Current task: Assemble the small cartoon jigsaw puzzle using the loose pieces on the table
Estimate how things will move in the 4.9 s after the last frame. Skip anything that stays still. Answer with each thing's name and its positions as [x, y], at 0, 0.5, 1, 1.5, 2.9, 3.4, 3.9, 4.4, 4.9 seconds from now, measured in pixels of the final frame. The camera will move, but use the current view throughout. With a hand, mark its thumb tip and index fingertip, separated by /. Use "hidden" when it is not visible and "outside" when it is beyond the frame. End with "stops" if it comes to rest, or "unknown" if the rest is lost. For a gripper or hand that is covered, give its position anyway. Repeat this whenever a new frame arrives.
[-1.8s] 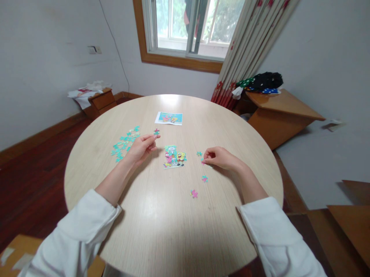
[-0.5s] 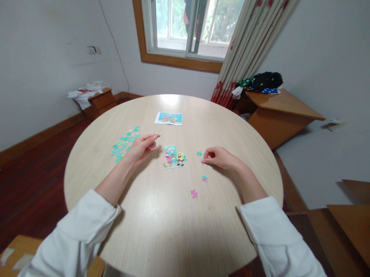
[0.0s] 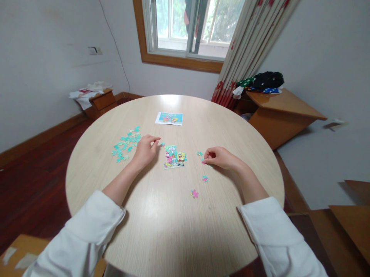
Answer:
left hand: [158, 141]/[161, 141] [158, 147]/[160, 148] [158, 148]/[160, 147] [158, 150]/[159, 149] [158, 149]/[158, 148] [157, 148]/[158, 147] [160, 145]/[160, 144] [164, 146]/[163, 144] [164, 146]/[161, 146]

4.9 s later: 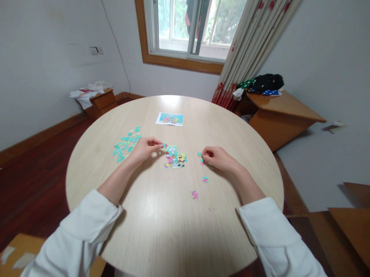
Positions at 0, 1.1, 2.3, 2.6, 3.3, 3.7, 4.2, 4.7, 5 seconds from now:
teal jigsaw piece with pink marking: [165, 145] [164, 147] [165, 148] [165, 149] [164, 151] [164, 151] [166, 152] stops
left hand: [164, 146]/[162, 146] [164, 148]/[166, 146] [165, 149]/[165, 147] [164, 149]/[166, 148] [163, 152]/[165, 152] stops
right hand: [206, 159]/[204, 160] [205, 158]/[203, 160] [203, 158]/[202, 161] [203, 158]/[202, 161] [203, 158]/[202, 161] [203, 158]/[202, 161] [196, 155]/[192, 154] [179, 169]/[173, 159] [180, 168]/[173, 159]

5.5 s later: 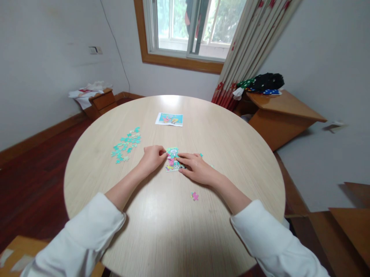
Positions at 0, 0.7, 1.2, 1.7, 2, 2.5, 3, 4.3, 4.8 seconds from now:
pink jigsaw piece: [195, 196] [195, 196] [195, 196] [195, 196] [195, 196] [194, 195] [194, 194] [182, 159] [182, 158]
left hand: [166, 153]/[166, 156] [167, 152]/[166, 149] [168, 151]/[167, 154] [192, 183]/[190, 182] [196, 200]/[197, 193] [195, 197]/[195, 195] [194, 198]/[193, 190] [188, 160]/[177, 157] [187, 159]/[177, 156]
right hand: [180, 169]/[173, 160] [180, 169]/[173, 159] [180, 167]/[175, 158] [182, 164]/[177, 157] [182, 165]/[177, 157] [182, 163]/[177, 156] [182, 163]/[177, 156] [187, 158]/[183, 158] [186, 158]/[183, 159]

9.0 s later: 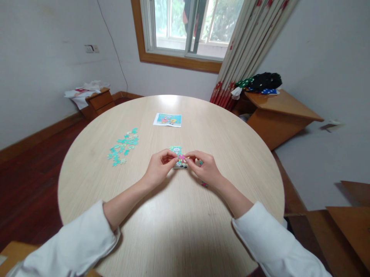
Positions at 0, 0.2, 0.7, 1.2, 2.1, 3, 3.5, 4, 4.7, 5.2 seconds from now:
pink jigsaw piece: [182, 158] [181, 158] [182, 158] [182, 158] [181, 157] [180, 158] [181, 158] [174, 151] [166, 150] [167, 151]
left hand: [182, 159]/[178, 160] [181, 159]/[178, 160] [182, 159]/[179, 160] [182, 159]/[179, 160] [179, 157]/[178, 159] [180, 157]/[178, 162] [181, 158]/[178, 163] [173, 150]/[171, 155] [167, 148]/[161, 154] [166, 149]/[162, 155]

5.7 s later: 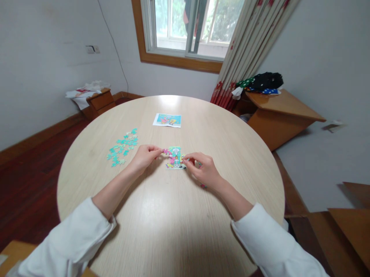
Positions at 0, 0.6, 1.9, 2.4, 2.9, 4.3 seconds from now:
pink jigsaw piece: [165, 152] [165, 151] [166, 152] [177, 160] stops
left hand: [166, 150]/[162, 156] [166, 150]/[163, 156] [164, 151]/[162, 157] [176, 158]/[170, 165] [179, 159]/[169, 166] [178, 159]/[165, 168]

